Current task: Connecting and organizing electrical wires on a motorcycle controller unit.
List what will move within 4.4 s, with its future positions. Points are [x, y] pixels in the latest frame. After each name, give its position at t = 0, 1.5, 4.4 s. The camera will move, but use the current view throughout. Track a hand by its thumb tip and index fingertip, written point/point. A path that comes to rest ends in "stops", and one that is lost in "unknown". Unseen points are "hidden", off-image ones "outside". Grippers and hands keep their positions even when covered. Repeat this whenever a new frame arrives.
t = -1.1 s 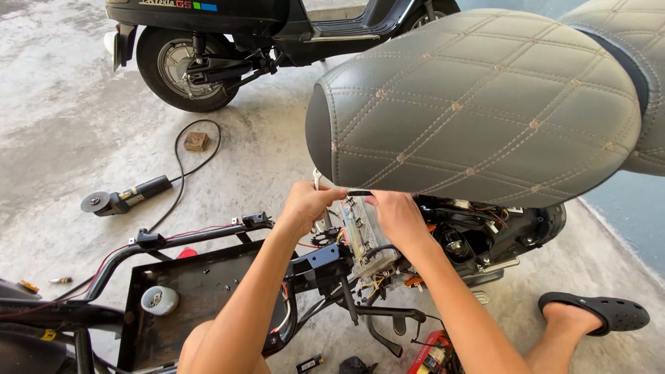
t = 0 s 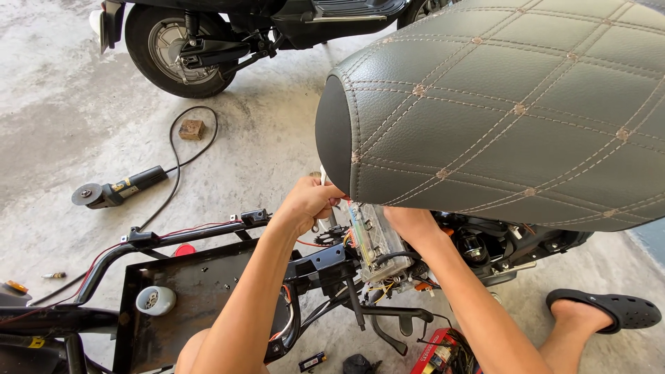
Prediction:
silver wrench: [322, 185] [327, 181] [199, 303]
right hand: [386, 194]/[379, 190] [387, 202]/[385, 195] outside

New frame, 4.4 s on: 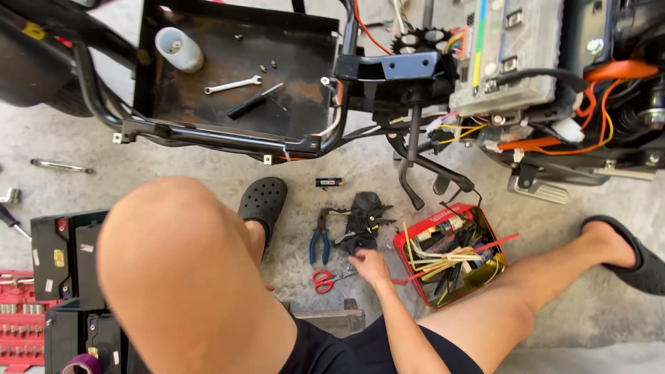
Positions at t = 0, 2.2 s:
blue-handled pliers: [320, 237] outside

